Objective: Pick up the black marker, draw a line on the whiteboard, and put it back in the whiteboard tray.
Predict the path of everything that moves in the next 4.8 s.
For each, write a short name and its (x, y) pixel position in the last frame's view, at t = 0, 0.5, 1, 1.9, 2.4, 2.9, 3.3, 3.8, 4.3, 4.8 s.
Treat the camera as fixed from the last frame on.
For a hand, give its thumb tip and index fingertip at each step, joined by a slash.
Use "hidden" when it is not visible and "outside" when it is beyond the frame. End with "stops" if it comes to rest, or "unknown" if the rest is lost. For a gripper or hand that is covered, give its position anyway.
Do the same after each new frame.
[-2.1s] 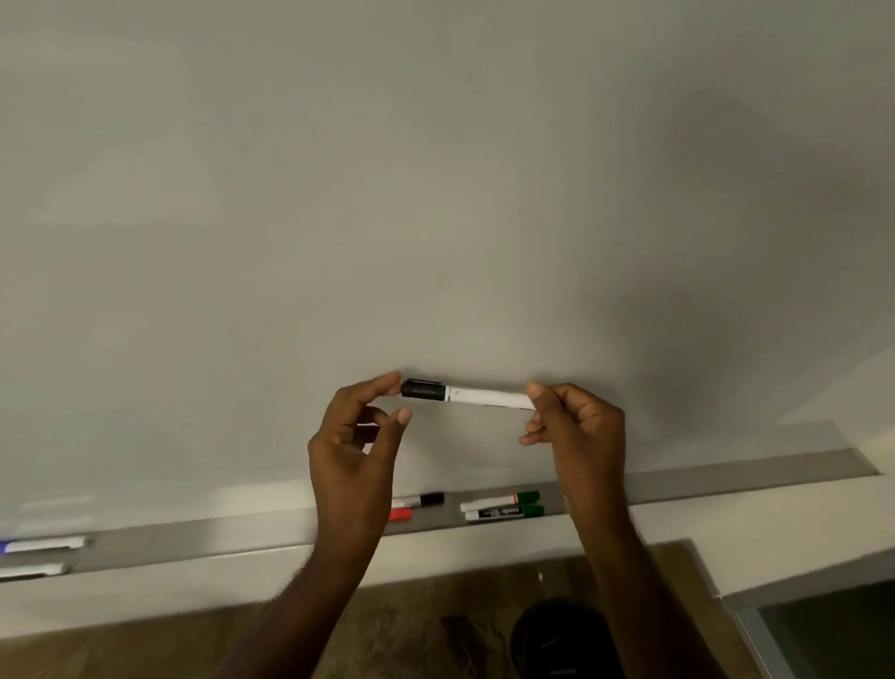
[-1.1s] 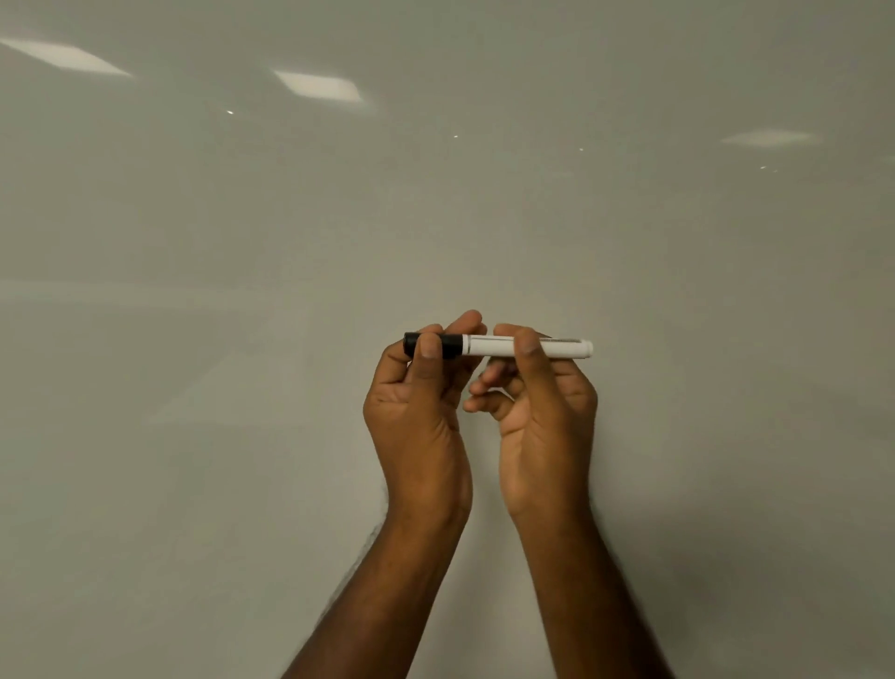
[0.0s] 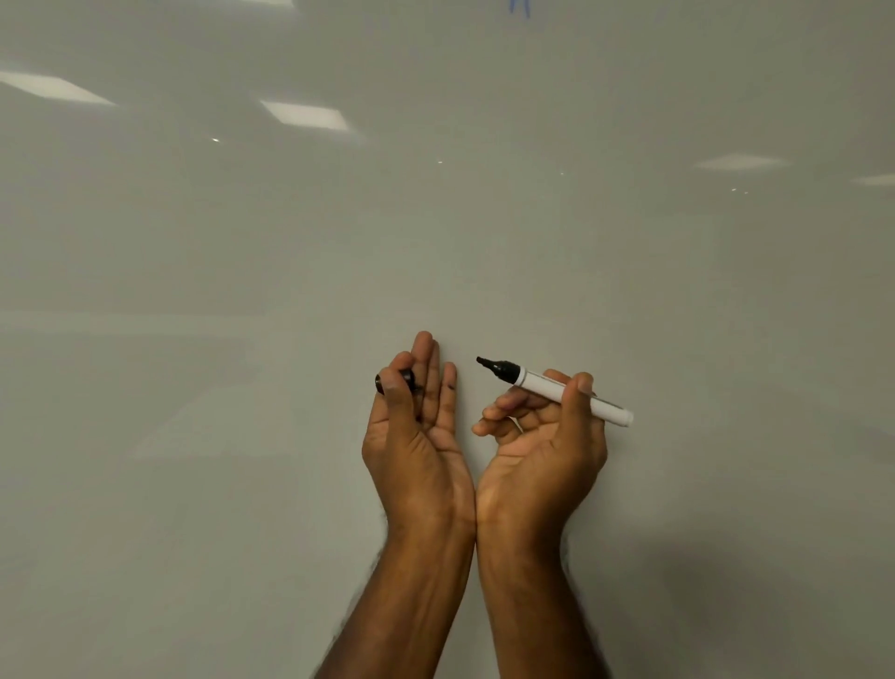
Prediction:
black marker with white barrel: (557, 392) (699, 125) outside outside outside outside outside outside outside (628, 20)
black marker cap: (396, 381) (373, 133) outside outside outside outside outside outside outside outside
left hand: (391, 373)/(415, 360) (411, 89)/(433, 142) outside outside outside outside outside outside outside outside
right hand: (581, 379)/(539, 373) (710, 108)/(683, 100) outside outside outside outside outside outside outside (614, 26)/outside

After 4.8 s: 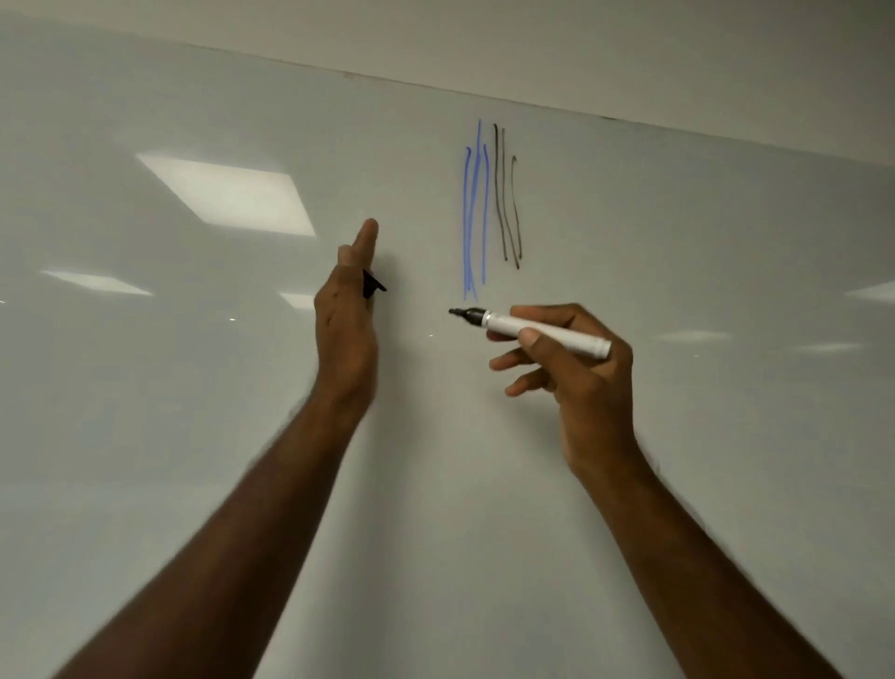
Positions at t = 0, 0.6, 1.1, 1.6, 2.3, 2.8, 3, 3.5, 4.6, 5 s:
black marker with white barrel: (531, 330) (465, 323) (427, 364) (335, 402) outside outside outside outside outside outside
black marker cap: (371, 283) (376, 287) (348, 338) (263, 393) outside outside outside outside outside outside
left hand: (347, 254)/(372, 231) (337, 262)/(395, 229) (317, 309)/(418, 284) (224, 374)/(268, 344) outside outside outside outside outside outside
right hand: (524, 333)/(515, 315) (460, 326)/(453, 298) (426, 354)/(402, 360) (331, 394)/(321, 397) outside outside outside outside outside outside

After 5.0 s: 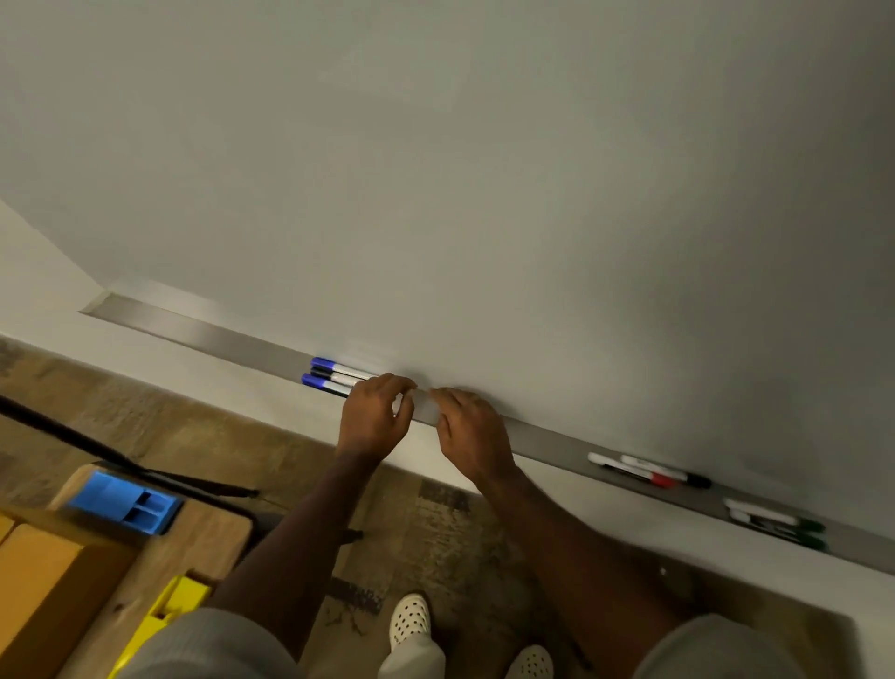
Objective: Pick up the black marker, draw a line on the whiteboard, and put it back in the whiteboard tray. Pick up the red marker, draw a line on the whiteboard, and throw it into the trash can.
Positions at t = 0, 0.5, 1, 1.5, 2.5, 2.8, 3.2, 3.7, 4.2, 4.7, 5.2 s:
red Camlin marker: (631, 470) (631, 470) (638, 475) (701, 455) outside outside outside hidden hidden hidden hidden
red marker cap: (661, 480) (661, 480) (656, 485) (723, 455) outside outside outside hidden hidden hidden hidden
left hand: (409, 396)/(412, 388) (574, 462)/(583, 449) (599, 476)/(612, 467) (658, 457)/(673, 450) outside outside unknown
right hand: (444, 419)/(435, 394) (609, 478)/(606, 454) (663, 501)/(662, 478) (741, 458)/(748, 437) outside outside unknown

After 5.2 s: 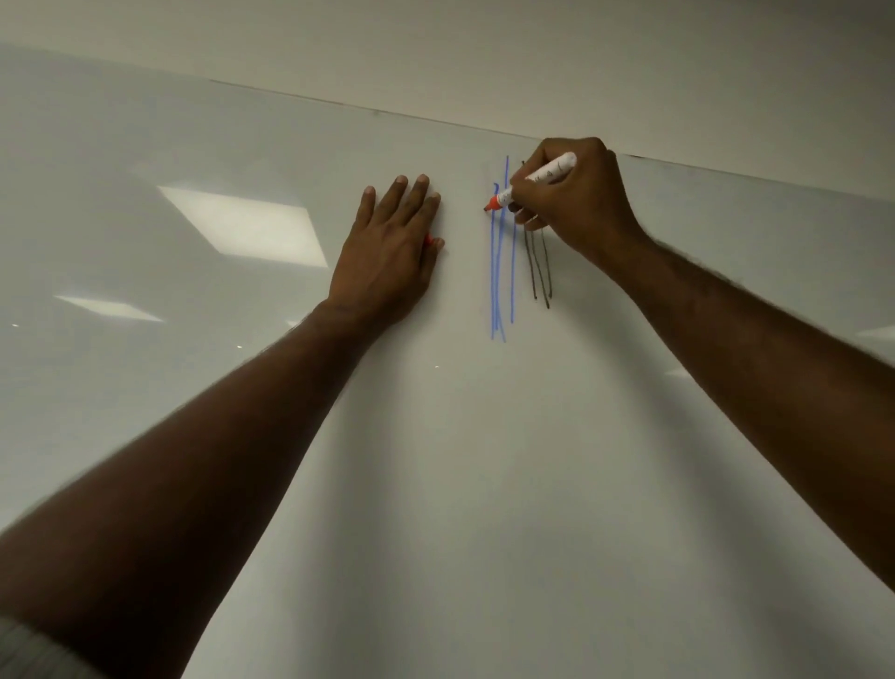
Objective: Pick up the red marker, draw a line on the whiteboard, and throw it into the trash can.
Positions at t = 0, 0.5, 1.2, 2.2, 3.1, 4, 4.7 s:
red Camlin marker: (531, 182) (525, 269) (520, 216) (517, 406) (422, 475) outside outside
red marker cap: (429, 242) (431, 240) (431, 242) (366, 385) (354, 445) outside outside
left hand: (435, 236)/(430, 190) (436, 238)/(432, 193) (441, 239)/(429, 197) (337, 371)/(401, 340) (327, 412)/(389, 455) outside outside
right hand: (513, 191)/(520, 196) (504, 272)/(513, 271) (507, 218)/(520, 230) (496, 394)/(483, 386) (413, 458)/(396, 456) (441, 672)/outside outside

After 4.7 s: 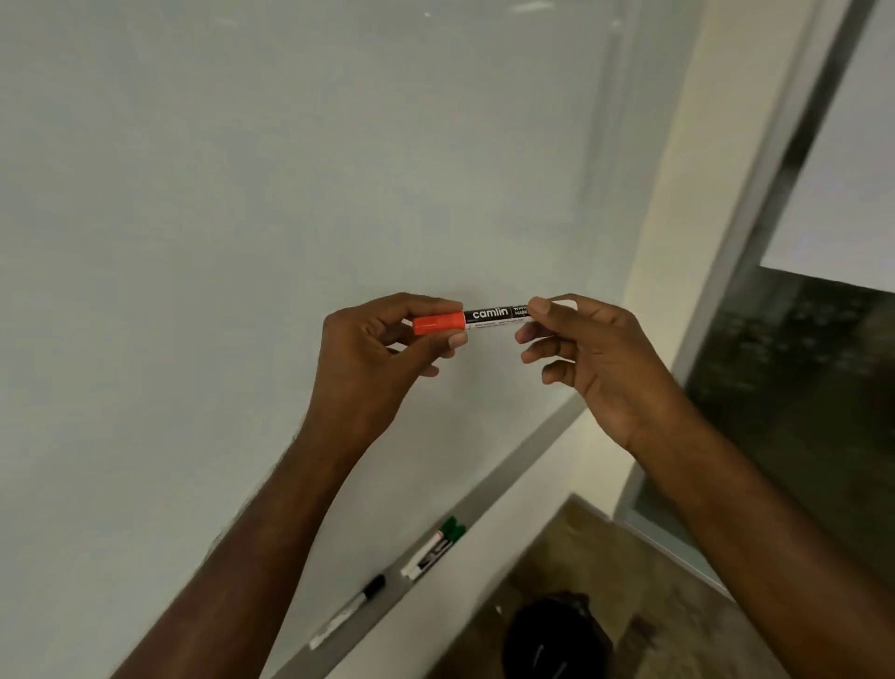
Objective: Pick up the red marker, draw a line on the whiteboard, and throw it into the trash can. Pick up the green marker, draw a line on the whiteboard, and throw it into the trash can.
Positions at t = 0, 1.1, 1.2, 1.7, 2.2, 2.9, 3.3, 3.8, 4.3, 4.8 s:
red Camlin marker: (494, 315) (615, 541) (609, 552) (576, 588) hidden hidden hidden hidden hidden hidden
green marker with white barrel and red band: (428, 546) (428, 546) (428, 546) (428, 546) (428, 546) (428, 546) (424, 540) (418, 530) (416, 504) (267, 418)
red marker cap: (438, 323) (589, 537) (584, 548) (558, 584) hidden hidden hidden hidden hidden hidden
green marker cap: (447, 525) (447, 525) (447, 525) (447, 525) (447, 525) (447, 525) (442, 521) (425, 511) (380, 470) (179, 428)
left hand: (458, 332)/(455, 305) (598, 535)/(584, 541) (594, 547)/(581, 552) (573, 602)/(554, 560) (554, 562)/(520, 519) (416, 565)/(399, 556) (401, 571)/(397, 560) (415, 552)/(407, 548) (379, 455)/(379, 439) (169, 429)/(206, 409)
right hand: (536, 301)/(526, 311) (641, 546)/(638, 541) (633, 560)/(631, 555) (621, 605)/(621, 606) (576, 551)/(598, 540) (447, 521)/(451, 517) (449, 525)/(446, 510) (430, 505)/(425, 495) (382, 458)/(388, 445) (271, 420)/(254, 407)

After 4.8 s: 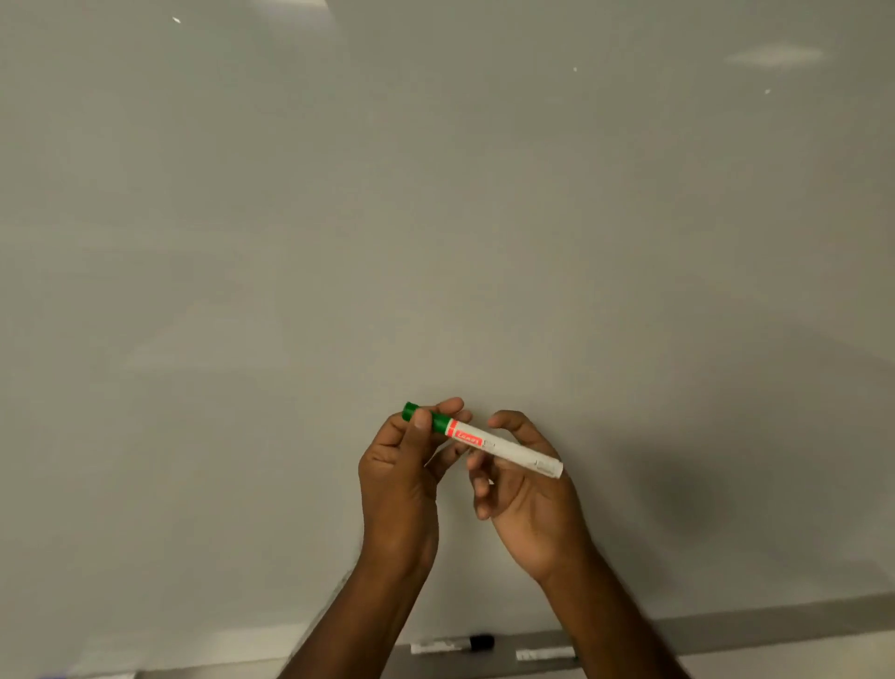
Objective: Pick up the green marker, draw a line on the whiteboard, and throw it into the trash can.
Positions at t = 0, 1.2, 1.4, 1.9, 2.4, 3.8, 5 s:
green marker with white barrel and red band: (484, 441) (502, 321) (578, 223) outside hidden outside outside
green marker cap: (427, 417) (321, 281) (301, 263) outside outside outside outside
left hand: (423, 415)/(447, 412) (315, 262)/(349, 249) (294, 244)/(331, 239) outside outside outside outside
right hand: (488, 446)/(479, 428) (513, 303)/(481, 302) (587, 204)/(556, 193) outside outside outside outside

